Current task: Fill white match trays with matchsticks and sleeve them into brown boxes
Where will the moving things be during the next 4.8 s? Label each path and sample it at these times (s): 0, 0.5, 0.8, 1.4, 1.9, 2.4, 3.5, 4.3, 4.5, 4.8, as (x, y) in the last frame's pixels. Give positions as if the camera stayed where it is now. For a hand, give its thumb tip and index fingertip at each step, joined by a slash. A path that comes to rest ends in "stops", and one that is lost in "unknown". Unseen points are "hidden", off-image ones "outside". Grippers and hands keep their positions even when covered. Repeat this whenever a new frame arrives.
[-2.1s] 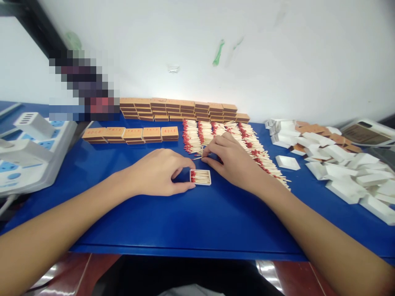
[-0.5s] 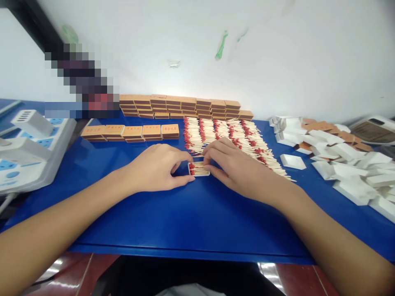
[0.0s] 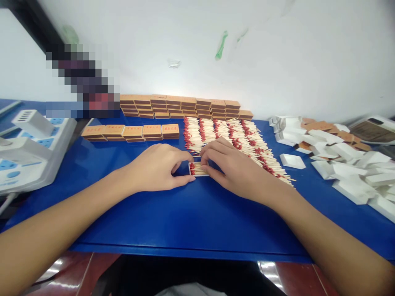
white match tray: (199, 169) (199, 169) (199, 169) (199, 170) (199, 170) (198, 170) (202, 167) (202, 167) (201, 168) (212, 159)
brown matchbox sleeve: (246, 113) (246, 113) (246, 113) (246, 113) (246, 113) (246, 113) (249, 109) (193, 149) (189, 153) (188, 153)
left hand: (193, 178)/(189, 170) (193, 177)/(188, 171) (194, 177)/(188, 172) (193, 177)/(189, 171) (192, 176)/(189, 170) (192, 177)/(189, 171) (196, 177)/(196, 157) (187, 159)/(188, 147) (183, 163)/(185, 151) (183, 161)/(185, 148)
right hand: (206, 164)/(204, 170) (205, 164)/(203, 170) (204, 164)/(202, 172) (211, 171)/(197, 176) (213, 171)/(195, 174) (215, 162)/(200, 167) (254, 104)/(251, 109) (205, 170)/(208, 149) (206, 178)/(204, 164) (217, 164)/(211, 153)

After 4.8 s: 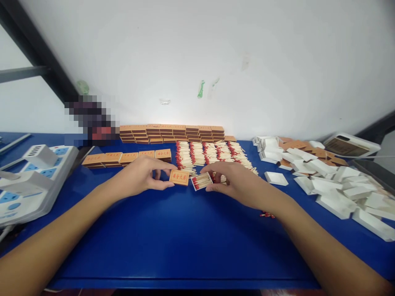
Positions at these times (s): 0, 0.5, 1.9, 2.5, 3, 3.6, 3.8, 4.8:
white match tray: (202, 181) (200, 175) (200, 169) (200, 166) (201, 165) stops
brown matchbox sleeve: (179, 177) (181, 175) (180, 170) (180, 166) (183, 166) (183, 167) stops
left hand: (174, 185)/(178, 171) (176, 184)/(180, 171) (175, 181)/(178, 165) (178, 176)/(178, 163) (180, 175)/(179, 160) (180, 177)/(180, 157) (182, 178)/(181, 159) (183, 179)/(185, 157)
right hand: (206, 186)/(201, 176) (204, 183)/(200, 171) (204, 176)/(201, 167) (202, 169)/(198, 154) (203, 159)/(195, 160) stops

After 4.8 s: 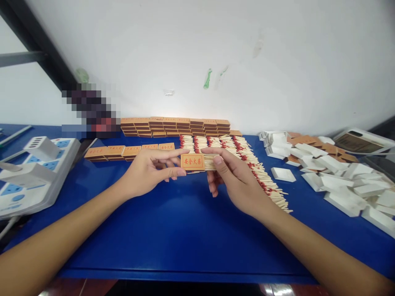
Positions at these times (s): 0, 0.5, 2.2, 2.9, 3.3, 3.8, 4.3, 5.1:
brown matchbox sleeve: (193, 162) (195, 165) (88, 145) (92, 148) stops
white match tray: (283, 174) (283, 174) (283, 174) (283, 174) (283, 174) (283, 174) (283, 174) (212, 193)
left hand: (188, 173)/(191, 152) (191, 178)/(191, 155) (89, 143)/(88, 143) (101, 154)/(96, 139) (147, 135)/(140, 139) (188, 163)/(187, 167) (194, 175)/(189, 173) (202, 205)/(199, 180)
right hand: (213, 155)/(201, 153) (216, 156)/(202, 147) (207, 167)/(195, 170) (206, 166)/(199, 178) (199, 169)/(205, 178) (266, 128)/(266, 134) (287, 166)/(289, 165) (208, 204)/(204, 191)

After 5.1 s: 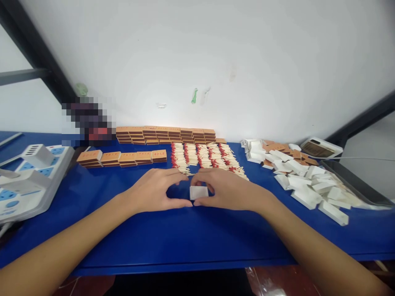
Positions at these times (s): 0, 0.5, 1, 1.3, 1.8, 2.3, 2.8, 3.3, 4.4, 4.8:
white match tray: (199, 193) (191, 195) (195, 197) (195, 198) (194, 199) (193, 200) (188, 189) stops
bunch of red-tipped matchsticks: hidden (253, 205) (253, 206) (252, 206) (252, 206) (251, 204) (197, 179) (189, 188) stops
left hand: (191, 204)/(188, 182) (190, 205)/(186, 190) (191, 206)/(188, 195) (191, 206)/(188, 195) (190, 207)/(187, 196) (191, 207)/(187, 196) (188, 199)/(181, 187) stops
right hand: (196, 203)/(192, 192) (249, 181)/(251, 182) (257, 207)/(258, 207) (255, 206)/(256, 207) (256, 207)/(260, 210) (256, 205)/(259, 210) (201, 179)/(208, 183) (199, 186)/(197, 191) (199, 188)/(194, 188) (197, 189)/(196, 192)

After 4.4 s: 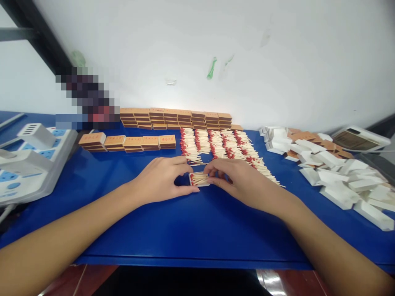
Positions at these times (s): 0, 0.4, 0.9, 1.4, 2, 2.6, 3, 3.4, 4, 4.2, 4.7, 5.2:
few red-tipped matchsticks: hidden hidden hidden hidden hidden hidden (197, 163) (197, 163) (200, 165) (206, 160) (196, 172) (196, 175)
right hand: (211, 178)/(206, 177) (209, 179)/(208, 182) (212, 181)/(213, 186) (210, 173)/(210, 177) (208, 178)/(203, 181) (207, 178)/(205, 181) (201, 162)/(205, 164) (206, 164)/(211, 168) (208, 163)/(211, 167) (214, 158)/(216, 160) (207, 172)/(203, 173) (204, 174)/(203, 176)

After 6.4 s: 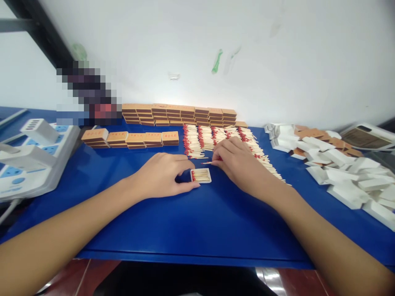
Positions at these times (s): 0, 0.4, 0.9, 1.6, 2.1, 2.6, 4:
red-tipped matchstick: (208, 163) (200, 171) hidden hidden hidden hidden hidden
right hand: (213, 159)/(216, 164) (204, 169)/(205, 172) (211, 168)/(211, 174) (205, 170)/(204, 171) (210, 159)/(206, 160) (212, 157)/(211, 163) (212, 162)/(214, 165)

